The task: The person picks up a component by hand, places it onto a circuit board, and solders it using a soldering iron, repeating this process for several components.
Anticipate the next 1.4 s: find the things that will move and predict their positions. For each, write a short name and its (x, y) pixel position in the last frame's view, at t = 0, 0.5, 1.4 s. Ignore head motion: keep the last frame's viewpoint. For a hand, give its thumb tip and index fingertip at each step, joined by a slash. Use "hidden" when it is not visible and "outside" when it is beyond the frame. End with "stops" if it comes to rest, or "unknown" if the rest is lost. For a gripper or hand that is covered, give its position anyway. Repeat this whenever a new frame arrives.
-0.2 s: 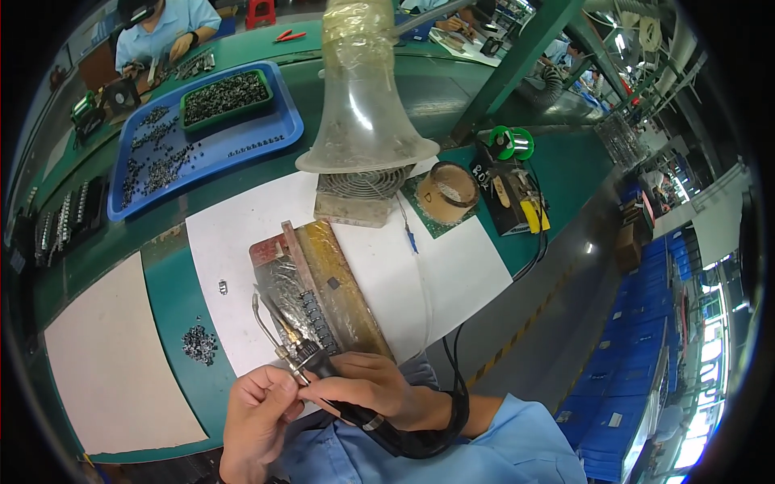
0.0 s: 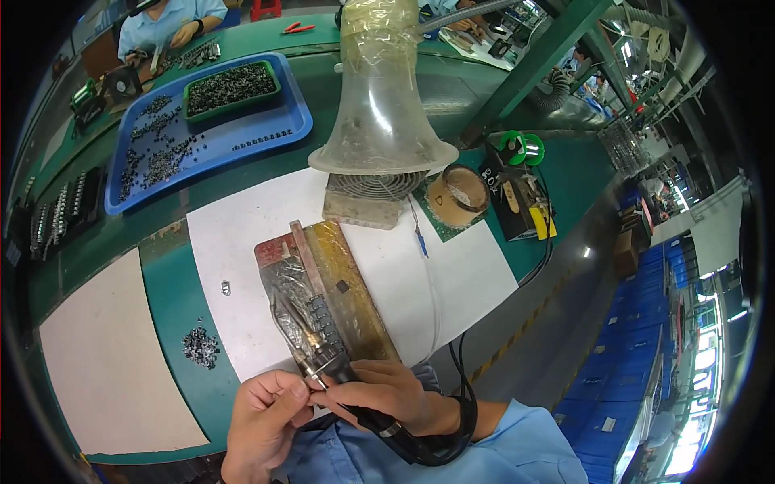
black soldering iron with solder feed tube: (339, 373) (339, 367) (349, 346)
small black component: hidden (317, 385) (312, 369)
left hand: (300, 384)/(313, 392) (304, 377)/(311, 388) (296, 364)/(306, 374)
right hand: (328, 410)/(329, 398) (339, 399)/(324, 385) (327, 385)/(328, 370)

